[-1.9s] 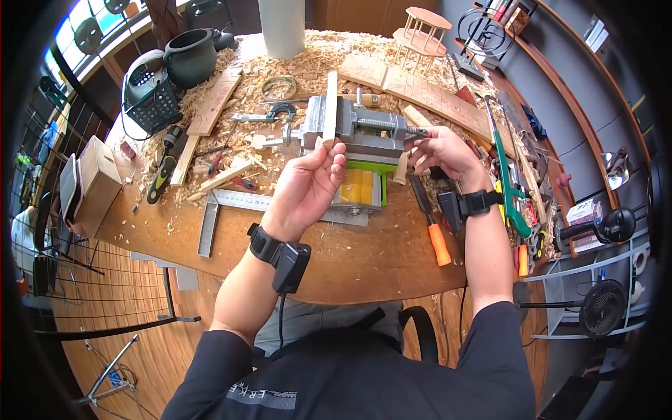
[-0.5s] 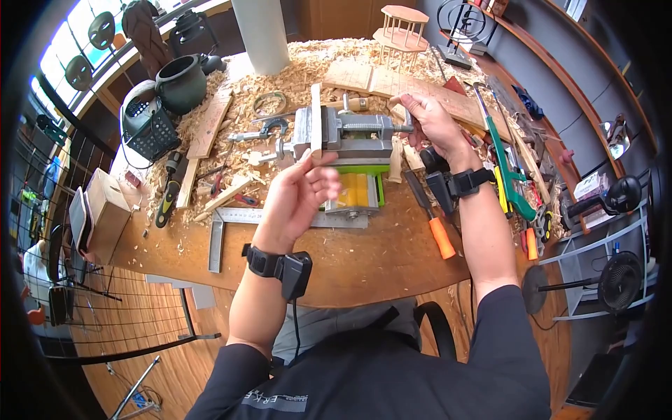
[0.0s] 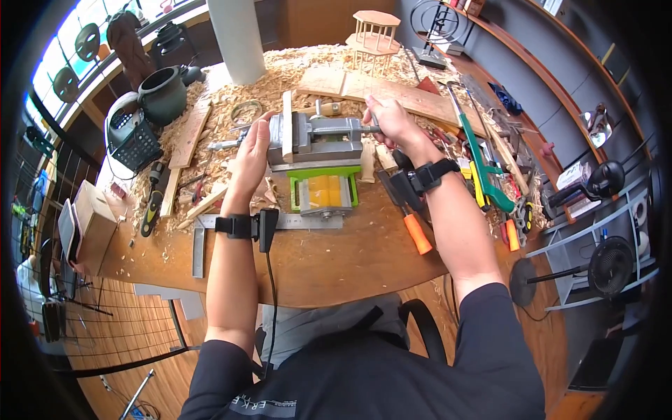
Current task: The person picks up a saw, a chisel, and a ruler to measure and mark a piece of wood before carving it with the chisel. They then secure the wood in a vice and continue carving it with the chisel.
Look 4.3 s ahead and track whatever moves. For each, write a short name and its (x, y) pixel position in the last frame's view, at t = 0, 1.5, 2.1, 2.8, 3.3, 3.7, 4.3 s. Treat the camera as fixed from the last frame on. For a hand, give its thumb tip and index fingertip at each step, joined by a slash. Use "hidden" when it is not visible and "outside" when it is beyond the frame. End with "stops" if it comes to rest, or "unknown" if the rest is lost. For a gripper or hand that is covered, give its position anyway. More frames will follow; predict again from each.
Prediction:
wooden hand plane with crossbar handle: hidden (517, 149) (517, 149) (517, 149) (519, 149) (514, 144) (557, 124)
left hand: (263, 122)/(271, 115) (255, 132)/(254, 126) (254, 135)/(254, 128) (256, 134)/(257, 127) (257, 130)/(260, 121) stops
right hand: (369, 94)/(367, 120) (370, 106)/(367, 117) (367, 95)/(367, 119) (373, 92)/(374, 117) (512, 175)/(521, 173) (510, 174)/(512, 174) (553, 145)/(555, 145)

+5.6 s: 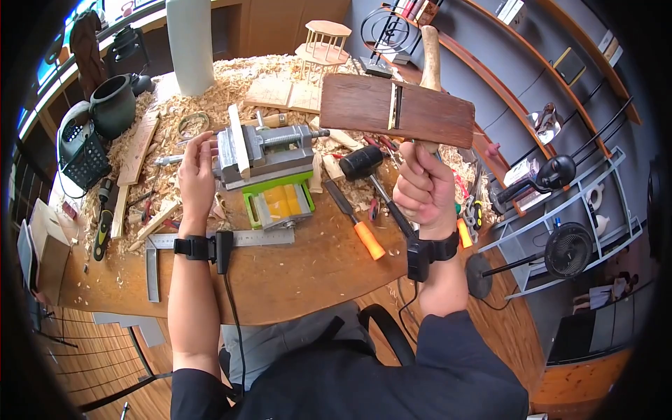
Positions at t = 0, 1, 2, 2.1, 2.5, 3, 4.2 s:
wooden hand plane with crossbar handle: (397, 109) (287, 155) (264, 141) (262, 142) (259, 145) (257, 137) (256, 137)
left hand: (206, 144)/(211, 134) (207, 147)/(210, 138) (218, 160)/(213, 159) (218, 157)/(216, 160) stops
right hand: (421, 146)/(423, 168) (335, 168)/(329, 157) (303, 150)/(297, 145) (301, 151)/(294, 145) (300, 155)/(291, 150) (295, 143)/(293, 140) (295, 138)/(297, 138)

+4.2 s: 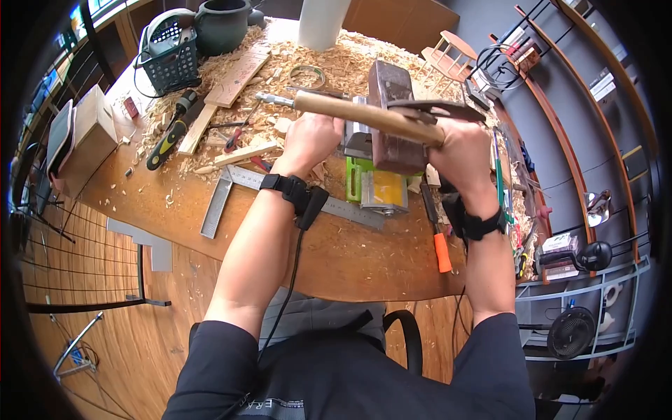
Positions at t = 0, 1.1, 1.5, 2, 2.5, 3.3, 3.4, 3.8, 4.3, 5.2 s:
wooden hand plane with crossbar handle: (396, 118) (399, 123) (396, 119) (397, 119) (397, 118) (398, 110) (398, 116) (398, 118) (396, 113) (405, 91)
left hand: (340, 114)/(332, 121) (339, 116)/(333, 114) (340, 117)/(331, 113) (397, 227)/(400, 210) (400, 221)/(407, 204) (401, 219)/(404, 208) (400, 220)/(403, 209) (403, 217)/(403, 209) stops
right hand: (434, 136)/(436, 137) (435, 144)/(439, 142) (435, 142)/(438, 140) (437, 143)/(437, 139) (433, 146)/(437, 144) (430, 134)/(437, 132) (433, 136)/(438, 134) (435, 134)/(437, 132) (429, 131)/(434, 128) (434, 106)/(438, 104)

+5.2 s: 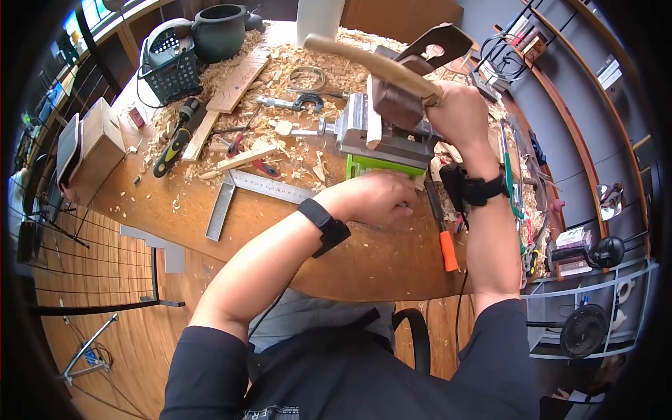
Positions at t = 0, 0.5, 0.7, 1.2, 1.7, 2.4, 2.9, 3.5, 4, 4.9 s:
wooden hand plane with crossbar handle: (401, 87) (505, 83) (507, 101) (509, 122) (514, 131) (529, 139) (526, 130) (509, 117) (499, 114) (564, 171)
left hand: (408, 215)/(406, 207) (372, 102)/(363, 103) (378, 102)/(357, 66) (381, 85)/(375, 75) (381, 81)/(375, 76) (370, 86)/(363, 76) (292, 93)/(295, 91) (265, 91)/(269, 91) (272, 95)/(276, 95) (268, 96)/(272, 91)
right hand: (432, 101)/(436, 99) (493, 115)/(497, 129) (490, 140)/(502, 162) (484, 156)/(494, 173) (491, 157)/(494, 178) (505, 158)/(504, 177) (501, 154)/(501, 176) (501, 154)/(498, 173) (500, 155)/(497, 173) (563, 191)/(567, 185)

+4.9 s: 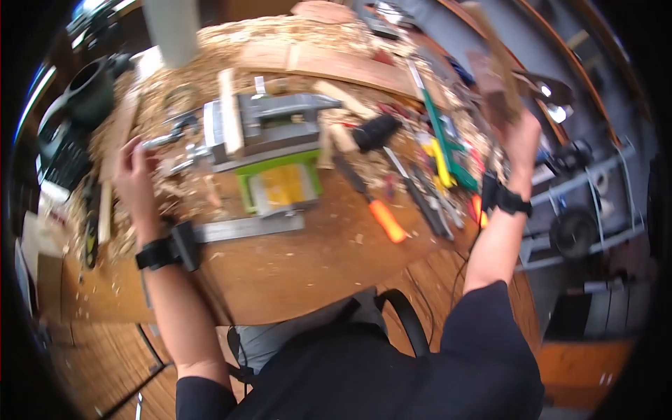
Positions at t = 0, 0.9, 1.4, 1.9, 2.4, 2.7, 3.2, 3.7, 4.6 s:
wooden hand plane with crossbar handle: (498, 92) (501, 145) (487, 141) (475, 122) stops
wooden-handled chisel: (258, 90) (258, 90) (258, 90) (258, 90) (258, 90) (258, 90) (268, 85) (297, 72) (324, 89)
left hand: (138, 145)/(142, 137) (142, 145)/(145, 135) (145, 145)/(147, 133) (154, 145)/(155, 133) (160, 143)/(162, 130) (159, 143)/(161, 131) (156, 143)/(158, 132) (155, 144)/(158, 133) (181, 139)/(174, 106)
right hand: (504, 112)/(506, 104) (505, 154)/(504, 145) (493, 151)/(491, 144) (513, 159)/(509, 145) (299, 62)/(293, 54) (281, 96)/(283, 86) (288, 82)/(295, 78) (350, 50)/(344, 51) (418, 85)/(403, 74)

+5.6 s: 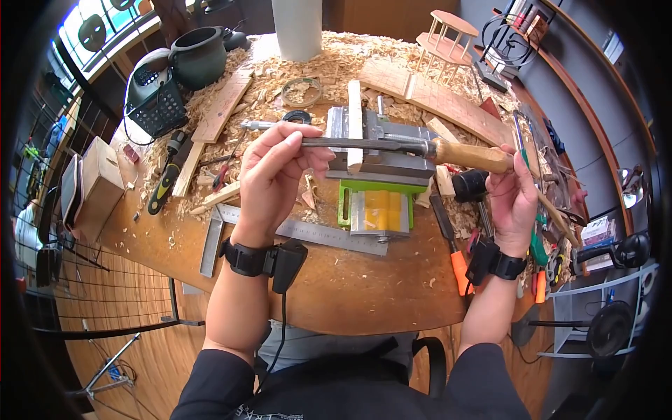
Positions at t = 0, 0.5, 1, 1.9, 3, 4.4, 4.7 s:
wooden-handled chisel: (435, 150) (477, 164) (419, 177) (393, 202) (392, 198) (373, 183) (374, 187)
left hand: (289, 135)/(314, 131) (280, 128)/(305, 113) (369, 190)/(378, 160) (392, 216)/(415, 195) (351, 180)/(322, 120) (347, 174)/(325, 123) (347, 175)/(323, 123)
right hand: (522, 155)/(505, 144) (565, 239)/(567, 190) (410, 308)/(476, 294) (391, 326)/(414, 315) (387, 323)/(407, 307) (342, 288)/(369, 296) (338, 295)/(372, 304)

